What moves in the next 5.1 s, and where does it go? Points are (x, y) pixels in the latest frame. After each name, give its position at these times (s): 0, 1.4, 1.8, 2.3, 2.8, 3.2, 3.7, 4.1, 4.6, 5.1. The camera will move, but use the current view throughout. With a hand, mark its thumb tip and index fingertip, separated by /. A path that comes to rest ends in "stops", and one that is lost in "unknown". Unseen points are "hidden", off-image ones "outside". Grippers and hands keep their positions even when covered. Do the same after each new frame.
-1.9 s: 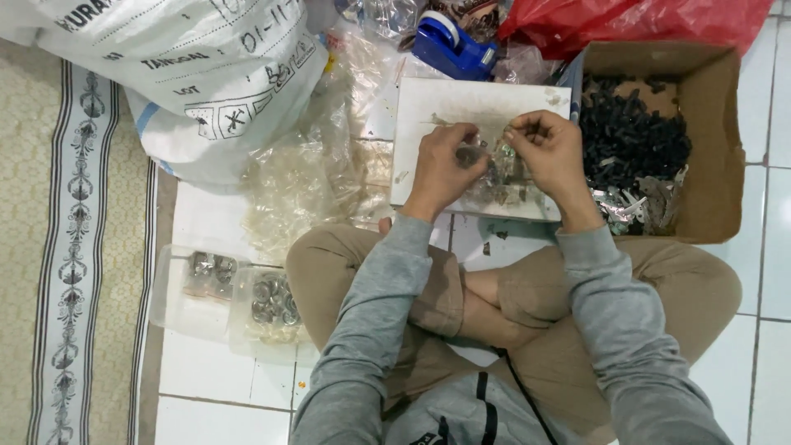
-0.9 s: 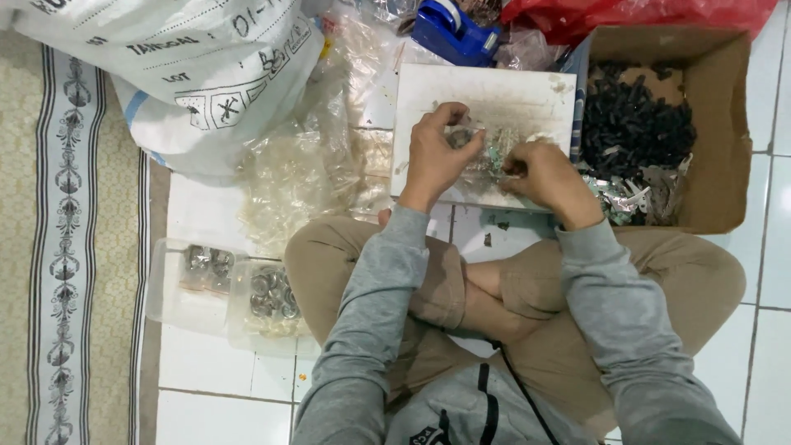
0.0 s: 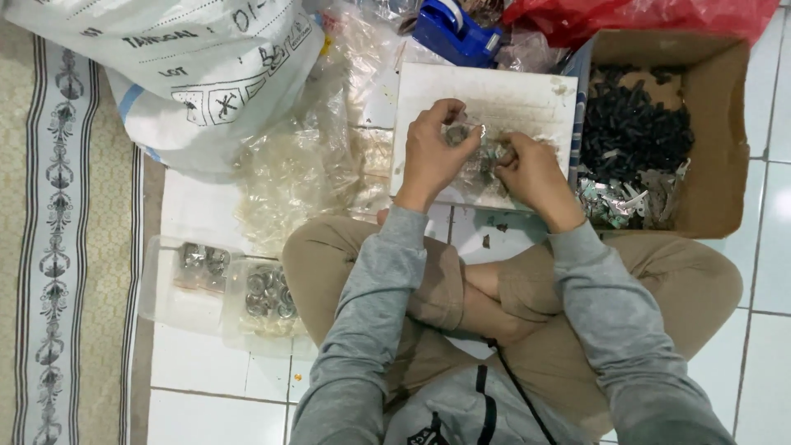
small clear bag of metal parts: (459, 133) (459, 133) (475, 144) (481, 141) (451, 126) (453, 128) (467, 135) (478, 143) (458, 129) (456, 129)
left hand: (480, 131)/(465, 108) (483, 135)/(467, 112) (497, 151)/(488, 122) (500, 151)/(491, 122) (480, 124)/(464, 99) (475, 128)/(458, 100) (479, 146)/(471, 107) (487, 152)/(488, 116) (474, 134)/(468, 98) (470, 131)/(462, 95)
right hand: (497, 172)/(496, 144) (491, 150)/(488, 139) (515, 131)/(513, 118) (505, 129)/(500, 106) (513, 126)/(510, 111) (491, 153)/(489, 129) (510, 135)/(514, 109) (505, 143)/(506, 108) (522, 115)/(521, 94) (492, 156)/(490, 136)

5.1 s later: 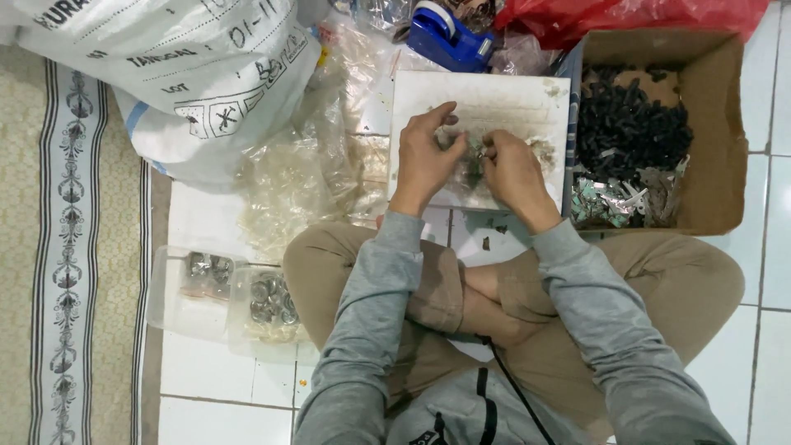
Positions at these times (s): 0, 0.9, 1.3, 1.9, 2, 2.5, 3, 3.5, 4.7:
small clear bag of metal parts: (449, 137) (460, 143) (452, 138) (456, 142) (456, 141) (470, 148) (452, 141) (454, 142) (458, 138)
left hand: (462, 138)/(453, 104) (473, 149)/(470, 114) (470, 140)/(461, 107) (471, 144)/(463, 111) (471, 146)/(464, 112) (478, 157)/(479, 120) (468, 143)/(459, 109) (468, 144)/(462, 111) (475, 139)/(467, 108)
right hand: (486, 161)/(484, 142) (501, 123)/(496, 117) (506, 123)/(501, 107) (489, 169)/(489, 163) (487, 167)/(487, 162) (494, 143)/(496, 111) (483, 159)/(474, 132) (486, 161)/(479, 123) (549, 169)/(541, 167)

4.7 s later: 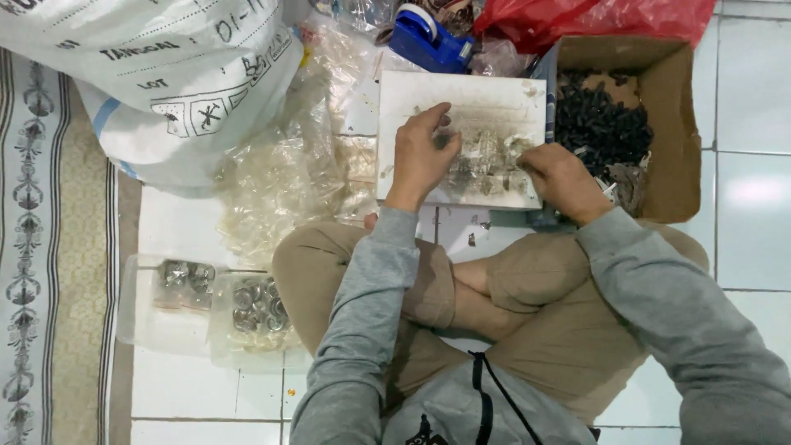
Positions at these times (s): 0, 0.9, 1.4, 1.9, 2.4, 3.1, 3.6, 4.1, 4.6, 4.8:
small clear bag of metal parts: (442, 136) (446, 138) (468, 149) (470, 148) (473, 151) (474, 150) (477, 153) (489, 146) (472, 146) (478, 144)
left hand: (458, 137)/(450, 107) (459, 139)/(451, 109) (477, 152)/(476, 121) (481, 152)/(479, 123) (481, 154)/(481, 126) (482, 154)/(480, 126) (483, 156)/(482, 127) (482, 154)/(494, 119) (476, 148)/(466, 141) (467, 135)/(471, 136)
right hand: (526, 166)/(519, 164) (510, 175)/(516, 167) (505, 167)/(511, 166) (558, 139)/(560, 138) (505, 171)/(495, 156) (501, 166)/(499, 129) (501, 166)/(490, 144) (494, 150)/(489, 119) (477, 159)/(469, 134) (467, 158)/(467, 134)

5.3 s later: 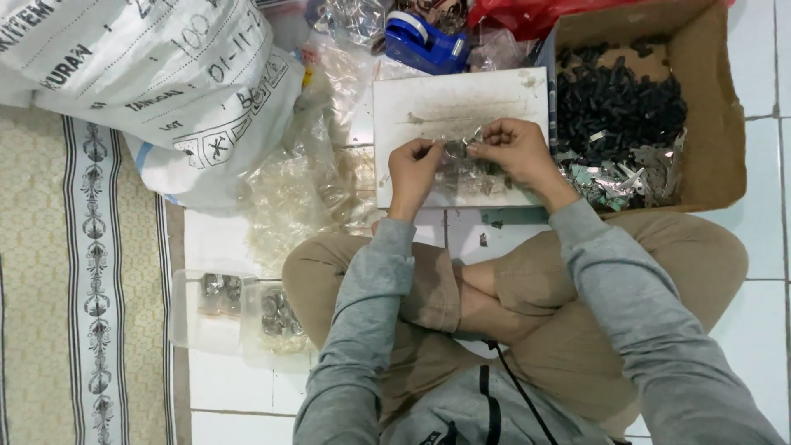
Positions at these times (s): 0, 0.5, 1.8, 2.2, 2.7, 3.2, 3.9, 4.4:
small clear bag of metal parts: (455, 151) (456, 138) (424, 141) (243, 251) (228, 289) (219, 291) stops
left hand: (441, 147)/(443, 145) (437, 150)/(430, 137) (393, 150)/(396, 156) (215, 295)/(215, 289) (235, 310)/(233, 312) (412, 245)/(394, 225) (622, 173)/(617, 164) (634, 157)/(641, 150)
right hand: (470, 150)/(480, 135) (475, 137)/(480, 113) (432, 137)/(428, 123) (239, 263)/(239, 237) (237, 258)/(228, 241) (499, 213)/(495, 196) (664, 178)/(664, 183) (678, 156)/(674, 143)

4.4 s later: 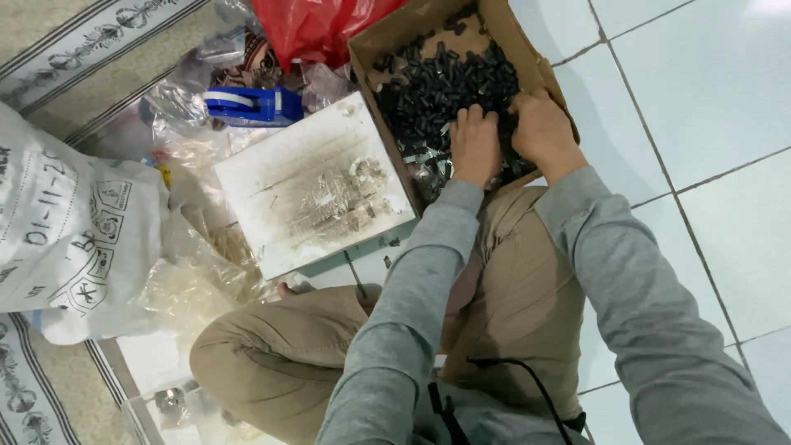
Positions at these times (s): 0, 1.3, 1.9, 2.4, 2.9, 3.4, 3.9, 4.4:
flat silver metal plates: hidden (470, 127) (304, 180) (303, 185) stops
flat silver metal plates: hidden hidden hidden hidden hidden hidden (506, 124) (376, 161)
left hand: (489, 134)/(493, 125) (461, 131)/(457, 127) (291, 188)/(293, 167) (396, 172)/(401, 151) (488, 150)/(488, 148) (496, 149)/(491, 137) (509, 136)/(507, 126) (375, 171)/(373, 156)
right hand: (522, 122)/(516, 109) (472, 143)/(470, 138) (367, 191)/(364, 174) (525, 133)/(553, 126) (519, 148)/(516, 126) (525, 139)/(524, 149) (517, 134)/(518, 125) (388, 157)/(382, 150)

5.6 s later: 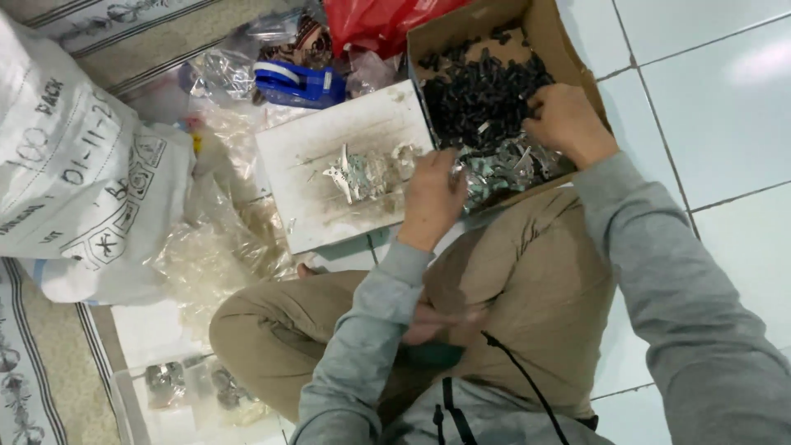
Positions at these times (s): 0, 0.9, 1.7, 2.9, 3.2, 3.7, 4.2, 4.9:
flat silver metal plates: (347, 168) (347, 168) (347, 168) (357, 153) (358, 154) (362, 146) stops
flat silver metal plates: hidden (533, 143) (460, 124) (357, 174) (361, 171) (352, 182) (352, 182) hidden
empty clear plastic bag: hidden hidden hidden hidden hidden (213, 230) (178, 244) (347, 198)
left hand: (460, 171)/(454, 155) (522, 155)/(524, 156) (461, 154)/(458, 144) (368, 186)/(334, 169) (363, 180)/(340, 168) (264, 210)/(249, 215) (168, 261)/(171, 261) (268, 179)/(244, 177)
right hand: (527, 120)/(533, 109) (543, 153)/(541, 145) (467, 128)/(469, 121) (370, 153)/(360, 133) (386, 149)/(372, 133) (380, 169)/(374, 145) (380, 171)/(375, 149) (367, 191)/(366, 171)

